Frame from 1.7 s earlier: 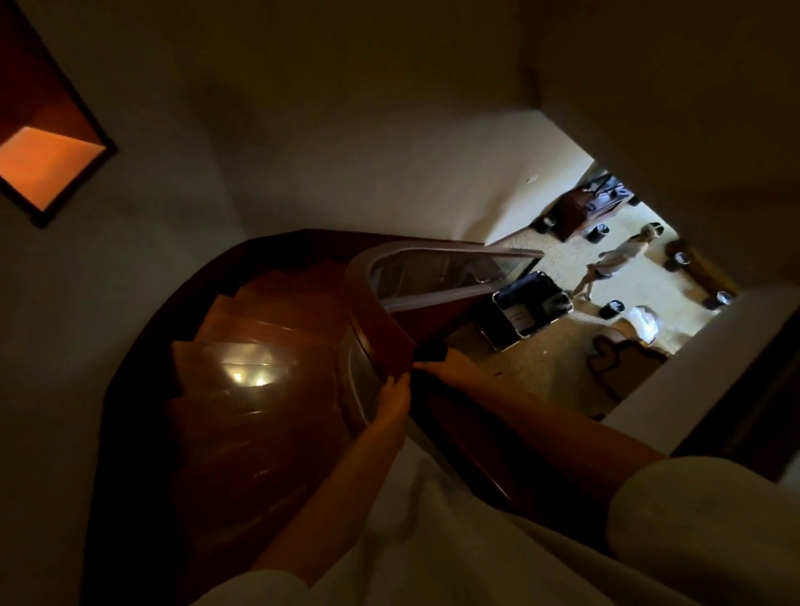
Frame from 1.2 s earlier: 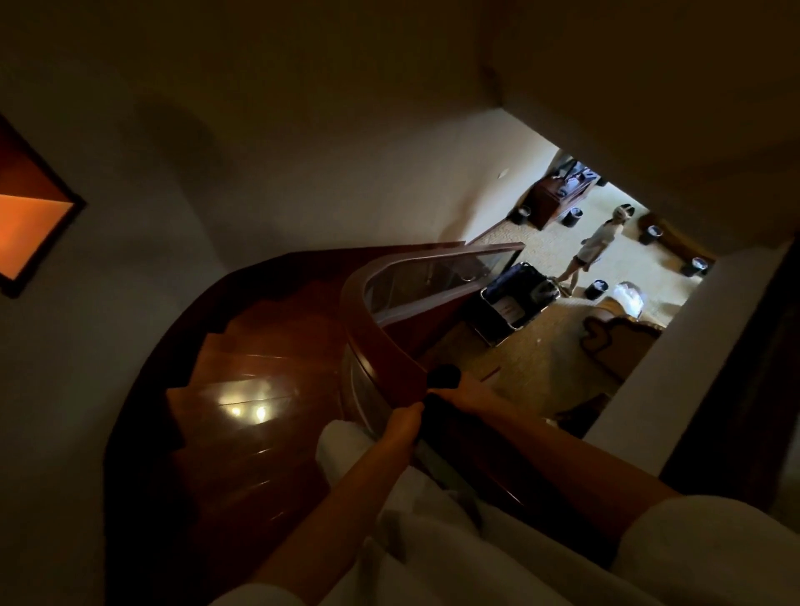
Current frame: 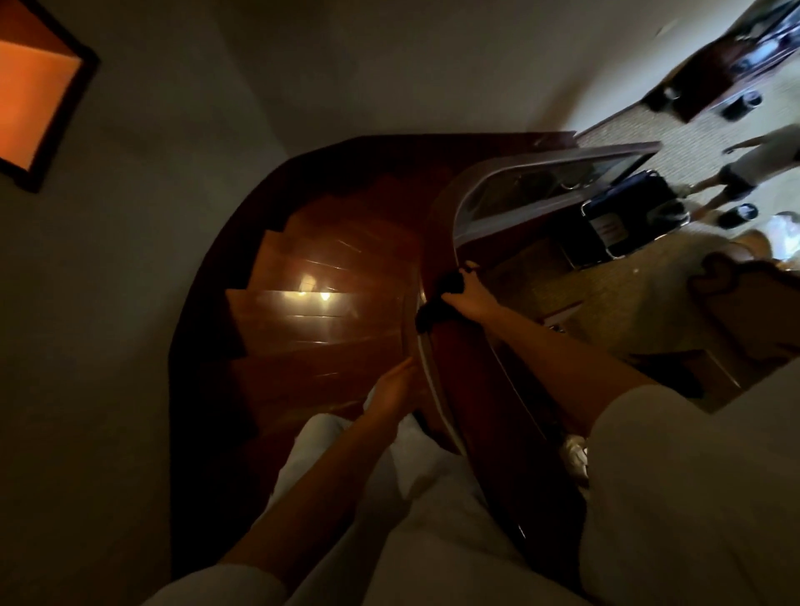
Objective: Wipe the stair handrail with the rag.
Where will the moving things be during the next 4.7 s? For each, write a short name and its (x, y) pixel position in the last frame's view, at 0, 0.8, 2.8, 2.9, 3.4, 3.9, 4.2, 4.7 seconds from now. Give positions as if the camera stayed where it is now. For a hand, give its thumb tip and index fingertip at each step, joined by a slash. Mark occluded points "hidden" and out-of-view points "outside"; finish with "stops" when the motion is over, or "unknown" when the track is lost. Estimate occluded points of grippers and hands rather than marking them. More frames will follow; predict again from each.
dark blue rag: (442, 297) (446, 400) (476, 290) (471, 287) (462, 249) (458, 274) (480, 366) (455, 333)
left hand: (415, 373)/(418, 366) (393, 346)/(405, 347) (441, 284)/(427, 266) (423, 284)/(426, 269) (431, 239)/(445, 232) (434, 275)/(463, 273) (422, 282)/(444, 281) (410, 246)/(436, 253)
right hand: (441, 297)/(454, 275) (443, 418)/(439, 396) (467, 288)/(480, 312) (463, 285)/(481, 309) (457, 247)/(457, 270) (453, 269)/(479, 280) (471, 353)/(495, 381) (460, 309)/(452, 359)

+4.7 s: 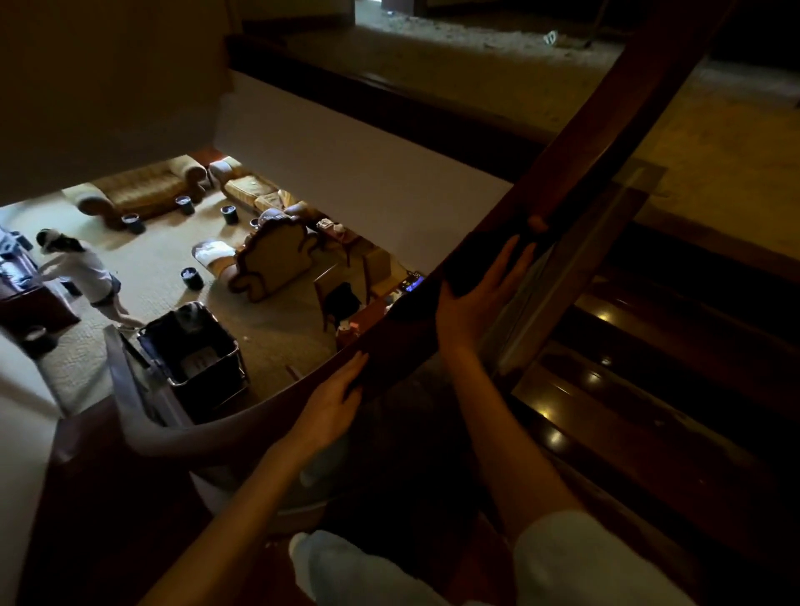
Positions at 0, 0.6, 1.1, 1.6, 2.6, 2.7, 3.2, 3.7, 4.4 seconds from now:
dark blue rag: (478, 260) (381, 343) (360, 330) (263, 427) (291, 378) (244, 401) (223, 439) (236, 440) (258, 431)
left hand: (356, 392)/(361, 350) (330, 419)/(322, 364) (334, 420)/(321, 361) (255, 454)/(260, 402) (246, 461)/(249, 406) (244, 461)/(244, 409) (241, 456)/(246, 409) (226, 463)/(245, 412) (219, 465)/(246, 416)
right hand: (444, 272)/(513, 243) (364, 349)/(404, 321) (353, 327)/(382, 295) (254, 431)/(277, 416) (279, 372)/(306, 371) (239, 402)/(266, 396) (219, 457)/(228, 415) (226, 431)/(256, 440) (252, 416)/(277, 443)

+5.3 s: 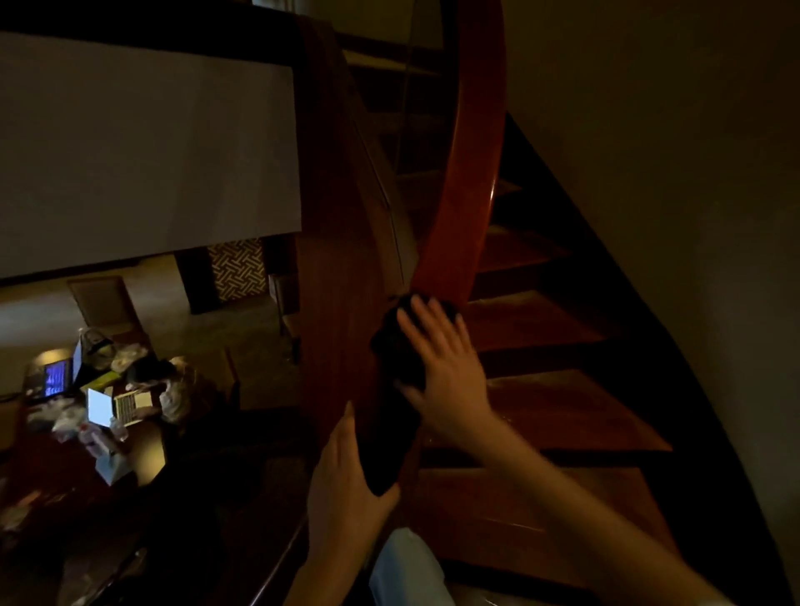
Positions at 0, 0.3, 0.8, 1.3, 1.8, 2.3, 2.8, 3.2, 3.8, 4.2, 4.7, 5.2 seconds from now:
dark blue rag: (399, 350) (395, 309) (393, 299) (361, 438) (385, 460) (343, 541) outside (274, 554) (250, 574) outside outside outside
left hand: (402, 472)/(347, 399) (400, 502)/(330, 439) (392, 494)/(330, 431) (367, 543)/(329, 461) outside/(251, 568) outside/(246, 591) outside outside outside outside outside outside
right hand: (393, 378)/(403, 309) (377, 318)/(396, 281) (381, 308)/(416, 285) (336, 447)/(364, 399) (351, 461)/(422, 430) (316, 529)/(386, 499) outside (249, 568)/(283, 512) (233, 576)/(280, 579) outside outside outside

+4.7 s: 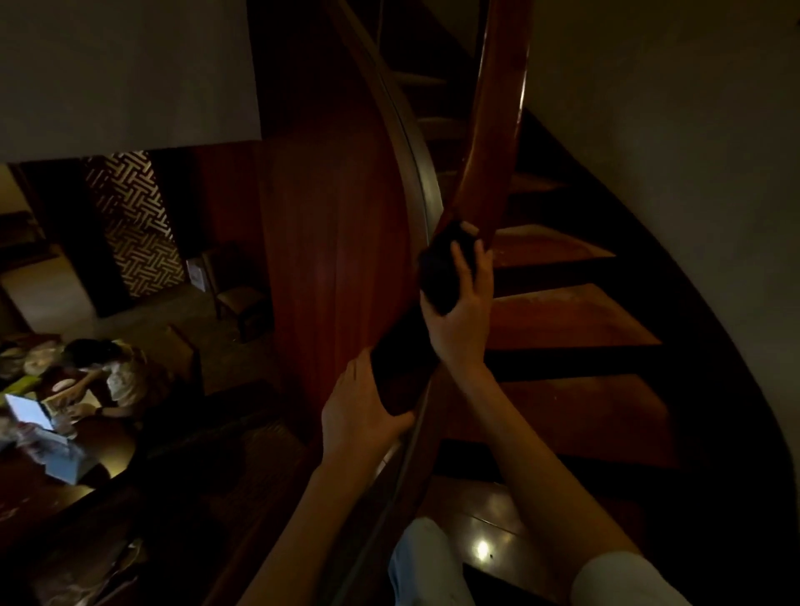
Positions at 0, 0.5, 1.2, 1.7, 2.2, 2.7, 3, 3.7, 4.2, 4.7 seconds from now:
dark blue rag: (441, 275) (461, 277) (424, 375) (423, 350) (388, 319) (328, 386) (268, 497) (372, 445) outside outside
left hand: (421, 405)/(377, 347) (428, 402)/(371, 343) (387, 450)/(361, 376) (348, 526)/(291, 435) (347, 546)/(306, 450) outside/(244, 516) outside/(244, 540) outside/(224, 554) outside outside
right hand: (417, 291)/(454, 246) (433, 273)/(491, 257) (392, 374)/(426, 357) (398, 343)/(446, 323) (375, 321)/(407, 314) (319, 389)/(353, 394) (246, 506)/(280, 484) (338, 436)/(406, 419) outside/(312, 566) outside

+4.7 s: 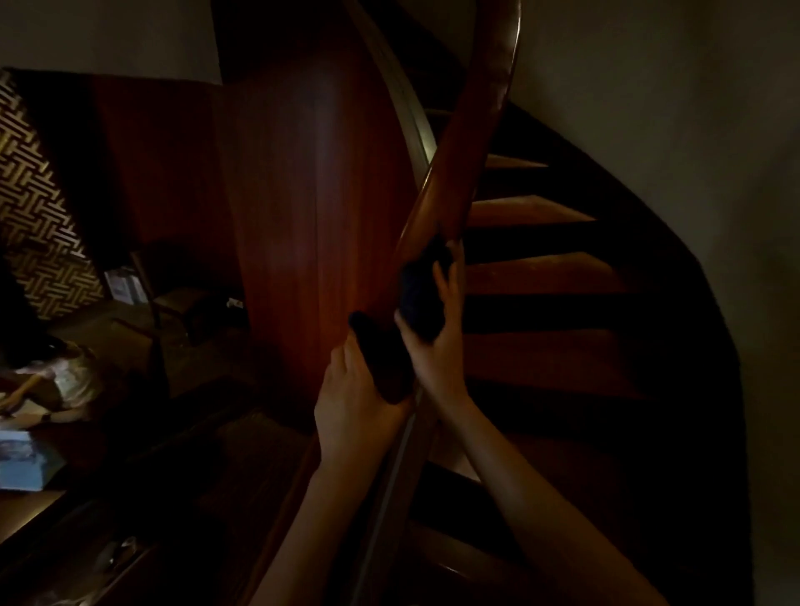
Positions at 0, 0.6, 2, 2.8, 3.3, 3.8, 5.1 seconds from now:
dark blue rag: (420, 304) (382, 317) (325, 365) (368, 466) (410, 374) (363, 538) outside
left hand: (418, 381)/(357, 322) (410, 428)/(341, 364) (379, 511)/(312, 456) (370, 538)/(299, 466) (367, 543)/(290, 461) outside/(260, 535) outside
right hand: (392, 315)/(433, 267) (369, 333)/(380, 285) (323, 360)/(358, 349) (327, 472)/(389, 408) (379, 372)/(413, 357) (319, 521)/(372, 487) outside/(310, 590)

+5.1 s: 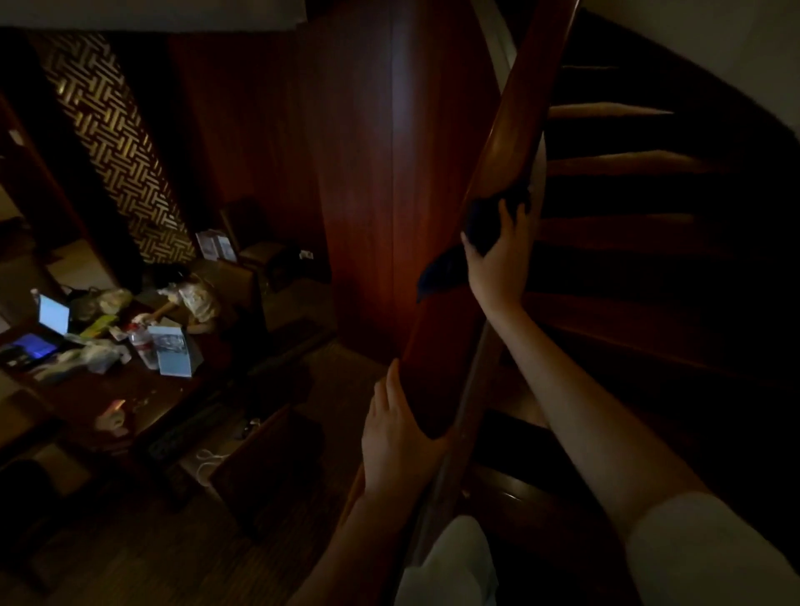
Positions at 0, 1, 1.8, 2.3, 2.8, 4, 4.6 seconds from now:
dark blue rag: (478, 235) (403, 320) (450, 383) (389, 550) outside outside outside
left hand: (475, 419)/(392, 354) (426, 534)/(349, 472) (433, 548)/(350, 474) outside outside outside outside
right hand: (463, 230)/(505, 202) (390, 330)/(424, 327) (417, 386)/(470, 355) (345, 565)/(421, 484) outside/(400, 565) outside outside

